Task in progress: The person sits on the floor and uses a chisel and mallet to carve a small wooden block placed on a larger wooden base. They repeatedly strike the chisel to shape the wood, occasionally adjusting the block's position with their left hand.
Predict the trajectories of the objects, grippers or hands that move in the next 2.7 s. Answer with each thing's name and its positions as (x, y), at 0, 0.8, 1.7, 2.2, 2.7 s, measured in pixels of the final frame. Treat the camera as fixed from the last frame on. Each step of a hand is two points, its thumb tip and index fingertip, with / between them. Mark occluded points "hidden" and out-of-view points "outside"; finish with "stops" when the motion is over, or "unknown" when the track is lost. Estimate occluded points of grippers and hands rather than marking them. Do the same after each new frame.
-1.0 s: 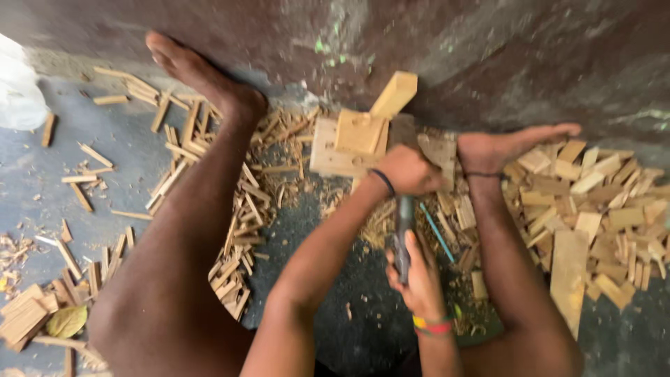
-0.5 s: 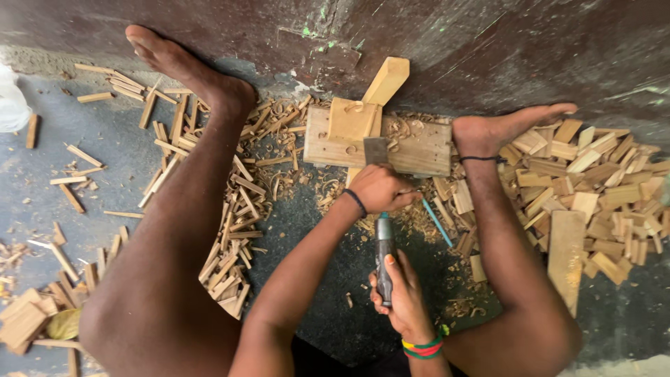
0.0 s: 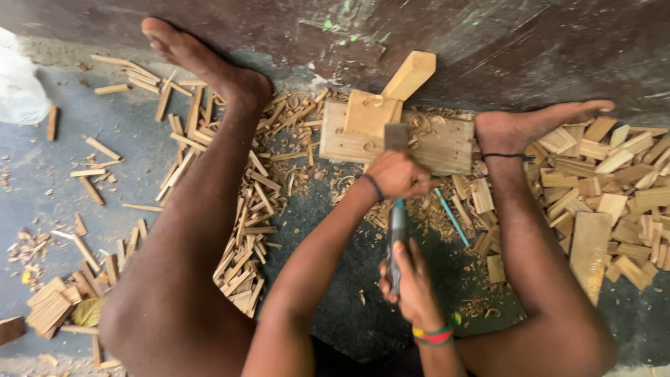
wide chisel with blue neck and dark handle: (397, 207) (434, 224) (440, 222) (442, 222) (413, 227)
left hand: (436, 183)/(414, 187) (397, 163)/(395, 147) (389, 148)/(383, 126) (444, 180)/(427, 144) (454, 215)/(433, 208)
right hand: (399, 243)/(392, 245) (433, 261)/(425, 259) (436, 258)/(428, 255) (442, 264)/(432, 257) (423, 269)/(412, 264)

